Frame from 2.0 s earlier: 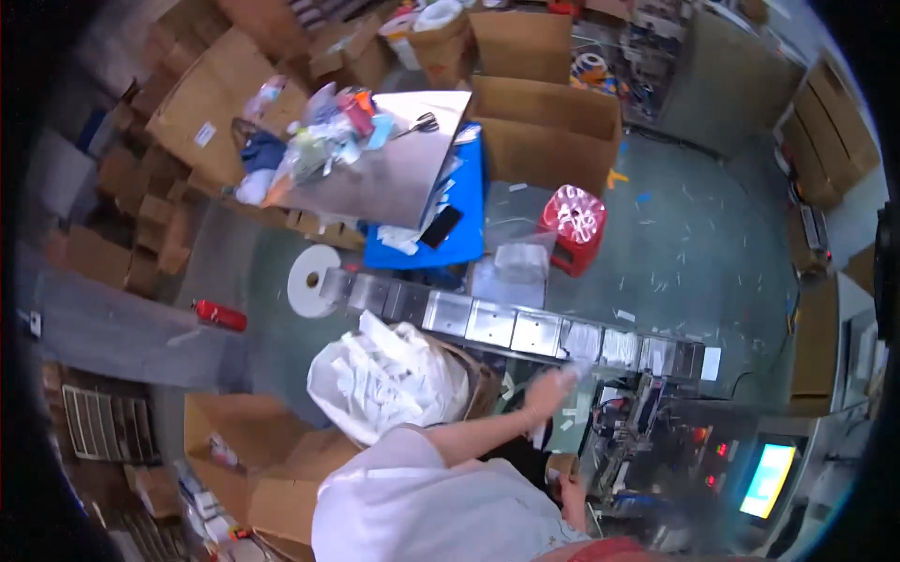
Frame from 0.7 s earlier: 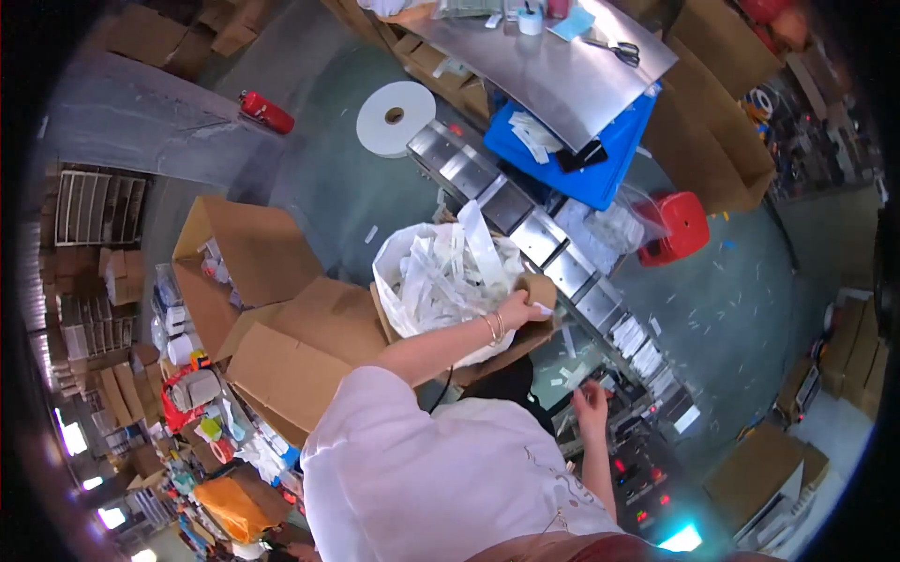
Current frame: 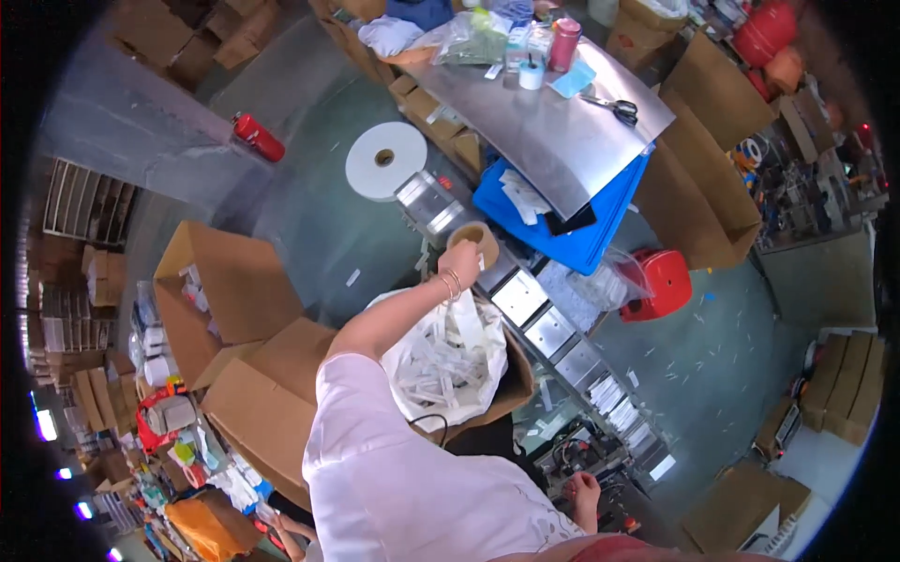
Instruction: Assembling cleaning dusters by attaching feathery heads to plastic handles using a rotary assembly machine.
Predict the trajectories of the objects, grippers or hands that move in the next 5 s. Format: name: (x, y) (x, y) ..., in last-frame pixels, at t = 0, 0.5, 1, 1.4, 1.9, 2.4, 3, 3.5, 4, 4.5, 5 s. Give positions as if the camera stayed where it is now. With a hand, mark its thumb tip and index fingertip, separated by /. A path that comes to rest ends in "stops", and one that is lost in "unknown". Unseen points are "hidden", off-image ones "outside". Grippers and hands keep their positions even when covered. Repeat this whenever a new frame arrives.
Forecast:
brown tape roll: (474, 243) (487, 76) stops
left hand: (479, 257)/(475, 255) (521, 186)/(508, 159) (439, 344)/(432, 315) (463, 385)/(459, 364) (418, 467)/(411, 464) (428, 466)/(432, 461) (432, 450)/(430, 446) (541, 358)/(539, 358) (487, 473)/(482, 469) (468, 484)/(465, 486) (487, 468)/(482, 473)
right hand: (576, 475)/(575, 475) (572, 501)/(573, 503) (524, 548)/(522, 546) (534, 535)/(531, 532) (572, 483)/(570, 483) (616, 456)/(614, 459) (592, 412)/(597, 404) (621, 392)/(624, 386) (604, 449)/(609, 446) (603, 458)/(608, 463) (659, 446)/(654, 439)

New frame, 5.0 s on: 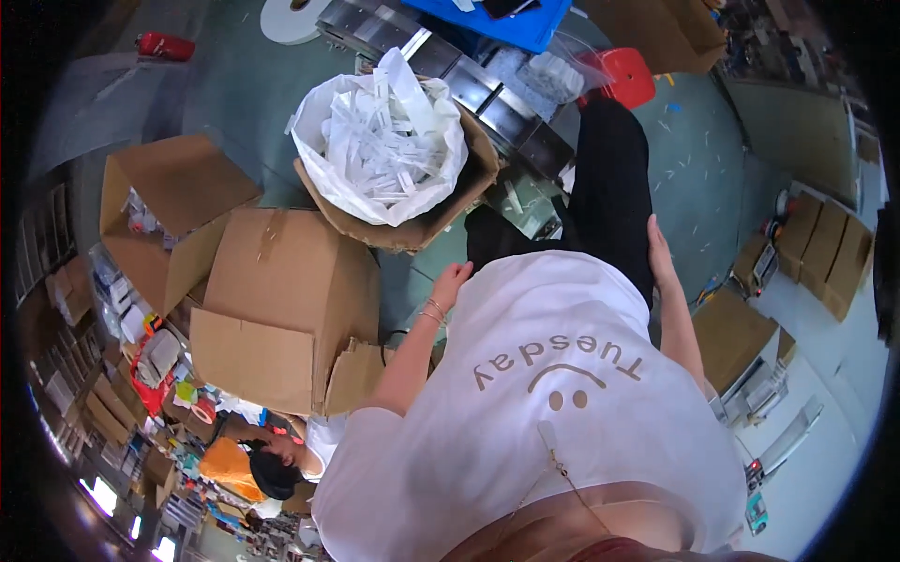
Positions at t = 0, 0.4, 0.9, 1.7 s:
left hand: (469, 264)/(466, 274) (508, 231)/(505, 245) (636, 179)/(631, 183) (664, 210)/(660, 210)
right hand: (655, 217)/(645, 216) (644, 169)/(652, 162) (690, 71)/(696, 76) (670, 82)/(670, 81)

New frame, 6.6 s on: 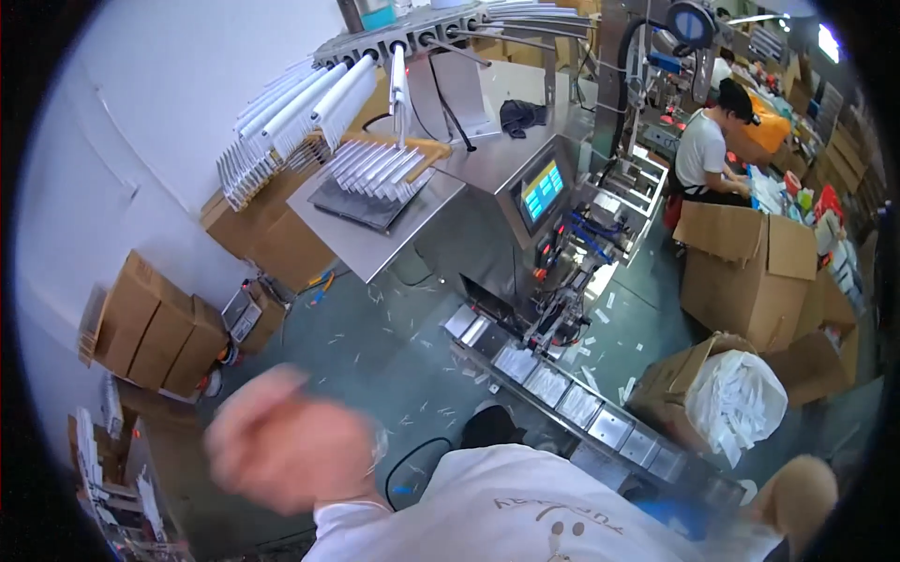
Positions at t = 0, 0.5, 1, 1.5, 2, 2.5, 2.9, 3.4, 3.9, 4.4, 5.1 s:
long metal transfer rod: hidden (415, 103) (415, 103) (417, 90) (443, 156) (468, 178) (522, 224) (371, 248) (272, 242) (270, 239) (286, 196)
left hand: (268, 487)/(252, 468) (469, 388)/(474, 384) (453, 329)/(456, 326) (409, 280)/(414, 275) (417, 146)/(400, 140) (422, 119)/(407, 118) (422, 238)/(410, 222) (340, 246)/(343, 244) (282, 243)/(291, 228) (304, 213)/(307, 194) (367, 154)/(383, 153)

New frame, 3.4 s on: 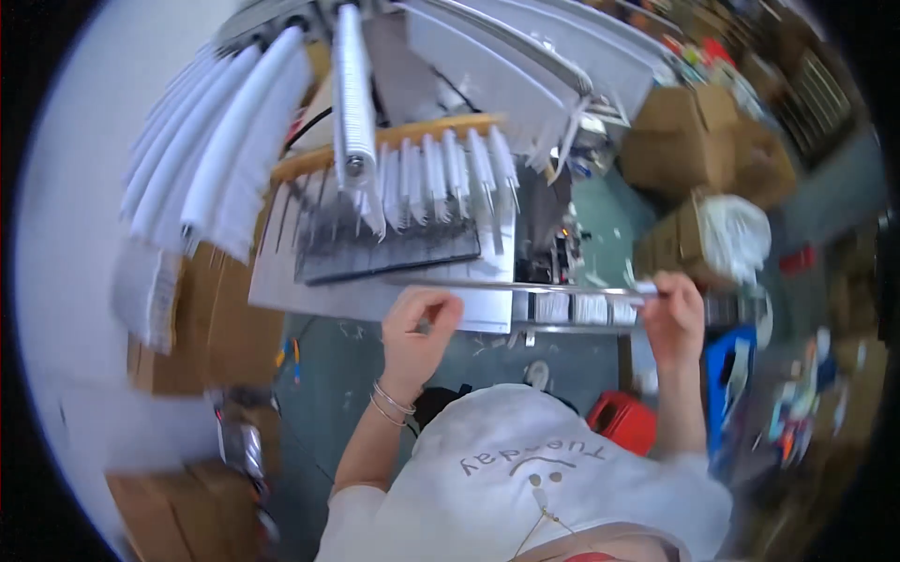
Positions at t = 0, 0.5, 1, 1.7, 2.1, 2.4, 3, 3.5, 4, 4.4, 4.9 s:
long metal transfer rod: (527, 287) (367, 379) (363, 377) (335, 290) (351, 312) (363, 320) (394, 345) (430, 316) (422, 358) (399, 331) (436, 303)
row of white hanging strips: hidden hidden hidden hidden (374, 364) (383, 381) (412, 357) (437, 320) (437, 383) (417, 339) (443, 311)
left hand: (455, 310)/(459, 304) (422, 372)/(437, 339) (389, 299)/(376, 266) (372, 165)/(392, 155) (353, 209)/(377, 207) (379, 164)/(397, 152) (412, 274)/(430, 273) (413, 249)/(426, 243) (383, 287)/(399, 283) (393, 227)/(407, 205) (409, 234)/(415, 216)
right hand: (681, 299)/(667, 285) (437, 350)/(470, 313) (339, 474)/(360, 463) (350, 422)/(350, 419) (365, 442)/(364, 438) (373, 460)/(378, 456) (413, 459)/(409, 459) (460, 426)/(450, 421) (451, 510)/(444, 493) (428, 459)/(427, 455) (475, 425)/(459, 417)

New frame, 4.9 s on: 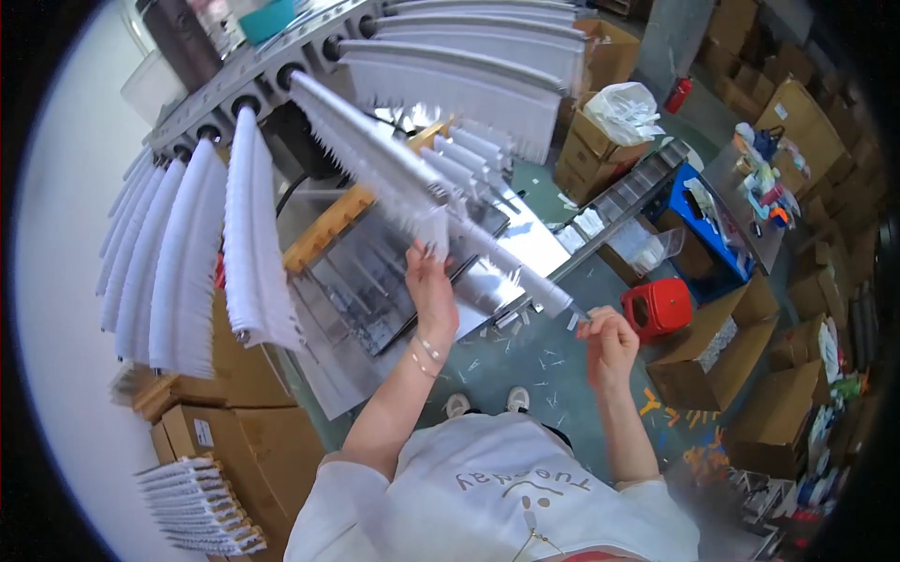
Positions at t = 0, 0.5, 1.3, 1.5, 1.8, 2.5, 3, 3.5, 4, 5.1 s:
long metal transfer rod: (513, 266) (534, 282) (539, 280) (512, 254) (534, 260) (622, 370) (633, 327) (667, 217) (676, 125) outside
row of white hanging strips: (517, 273) (537, 289) (533, 290) (513, 271) (530, 274) (630, 360) (643, 321) (674, 212) (679, 126) (609, 3)
left hand: (440, 244)/(431, 230) (438, 250)/(423, 225) (428, 235)/(418, 214) (428, 222)/(414, 203) (432, 220)/(427, 203) (627, 283)/(628, 288) (653, 248)/(658, 253) (659, 254)/(656, 253) (664, 168)/(661, 167) (539, 6)/outside
right hand: (612, 320)/(593, 333) (630, 349)/(613, 360) (634, 338)/(619, 352) (596, 298)/(583, 318) (617, 308)/(607, 325) (618, 457)/(627, 446) (657, 246)/(648, 251) (664, 163)/(660, 167) (681, 92)/(678, 96) (660, 16)/(653, 8)

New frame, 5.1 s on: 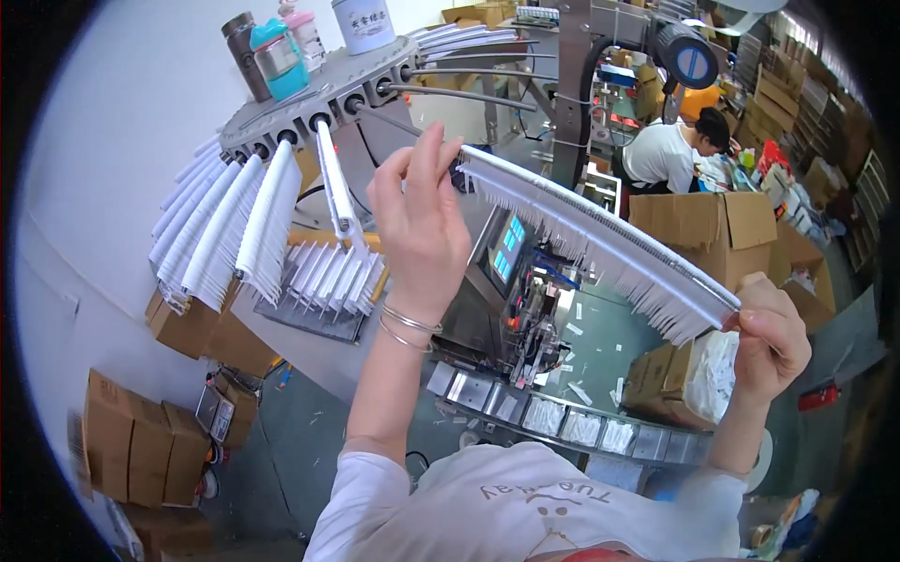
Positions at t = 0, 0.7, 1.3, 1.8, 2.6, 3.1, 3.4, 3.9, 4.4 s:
long metal transfer rod: (605, 218) (453, 149) (436, 140) (602, 244) (497, 436) (262, 433) (260, 399) (280, 350) (254, 358)
row of white hanging strips: (598, 236) (438, 172) (407, 157) (414, 146) (389, 162) (389, 162) (389, 162) hidden hidden
left hand: (447, 181)/(437, 129) (484, 298)/(456, 251) (483, 289)/(461, 253) (483, 186)/(465, 191) (555, 405)/(551, 349) (256, 380)/(256, 372) (278, 400)/(249, 370) (328, 273)/(338, 246) (322, 282)/(334, 264)
right hand: (746, 341)/(749, 314) (579, 227)/(566, 207) (533, 214)/(536, 194) (714, 373)/(726, 339) (555, 366)/(551, 338) (301, 521)/(295, 507) (280, 491)/(287, 477) (274, 440)/(283, 428) (217, 432)/(233, 420)

